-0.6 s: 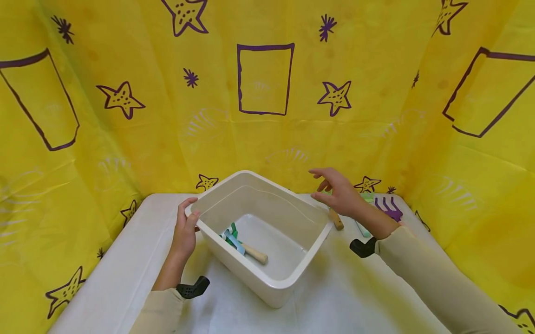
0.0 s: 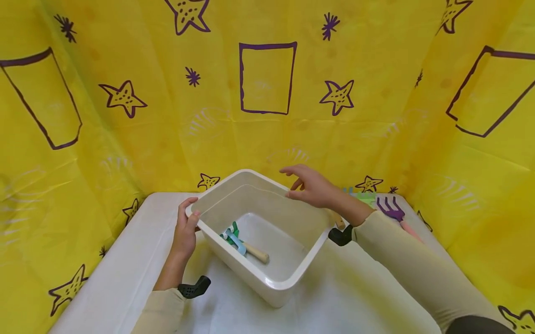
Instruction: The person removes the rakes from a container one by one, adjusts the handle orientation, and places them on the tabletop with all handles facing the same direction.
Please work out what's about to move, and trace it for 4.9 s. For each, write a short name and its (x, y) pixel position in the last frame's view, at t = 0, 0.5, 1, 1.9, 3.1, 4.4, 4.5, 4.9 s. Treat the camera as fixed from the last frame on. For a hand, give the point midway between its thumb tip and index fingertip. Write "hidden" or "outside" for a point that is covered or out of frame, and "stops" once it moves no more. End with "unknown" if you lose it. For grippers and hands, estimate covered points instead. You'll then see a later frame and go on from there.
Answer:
dark green rake with wooden handle: (249, 248) (249, 248) (249, 248) (249, 248) (251, 229) (251, 216) stops
right hand: (280, 185) (263, 191) (241, 198) (239, 232) (241, 245) (246, 214) (246, 213) (246, 206)

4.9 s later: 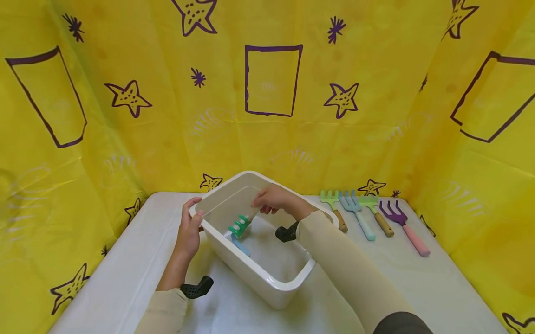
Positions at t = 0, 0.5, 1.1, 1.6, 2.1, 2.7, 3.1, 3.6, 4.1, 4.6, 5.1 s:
dark green rake with wooden handle: (251, 216) (254, 202) (276, 186) (306, 181) (329, 192) (345, 221) (352, 238) (355, 257) (351, 263) (350, 259) (349, 256)
right hand: (249, 207) (256, 194) (292, 181) (322, 180) (344, 192) (359, 220) (363, 237) (367, 270) (361, 283) (358, 279) (356, 274)

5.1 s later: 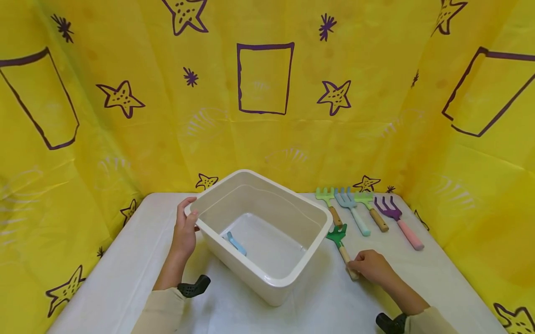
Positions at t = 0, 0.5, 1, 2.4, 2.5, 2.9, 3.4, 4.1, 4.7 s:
right hand: (351, 270) (353, 265) (351, 272) (337, 199) (332, 196) (311, 191) (275, 188) (239, 188) (218, 209)

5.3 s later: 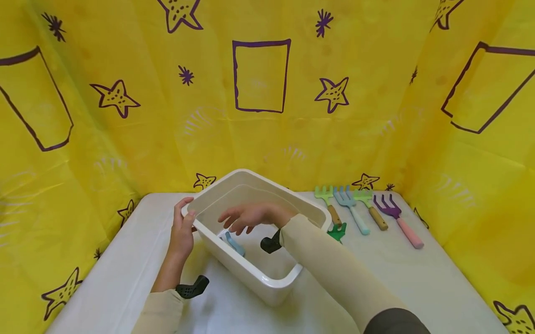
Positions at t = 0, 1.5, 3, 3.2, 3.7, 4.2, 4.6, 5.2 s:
light blue rake with mint handle: (241, 250) (237, 245) (245, 231) (246, 232) (241, 236) (238, 227) (237, 216) (257, 197)
right hand: (220, 229) (236, 262) (240, 233) (243, 236) (237, 242) (235, 233) (235, 224) (254, 209)

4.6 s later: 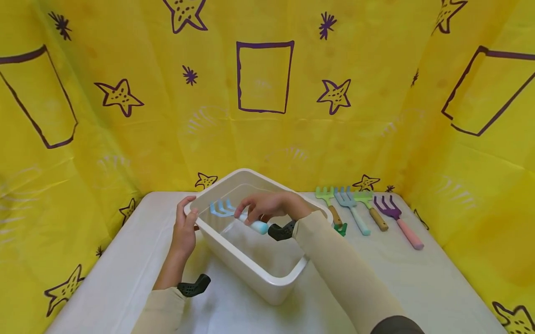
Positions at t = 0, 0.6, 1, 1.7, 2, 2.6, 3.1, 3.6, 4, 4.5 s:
light blue rake with mint handle: (239, 215) (260, 197) (283, 192) (322, 188) (334, 192) (356, 214) (376, 239) (393, 259) (401, 266) (408, 264)
right hand: (237, 223) (257, 208) (281, 203) (320, 197) (332, 202) (356, 222) (374, 247) (391, 267) (398, 274) (405, 274)

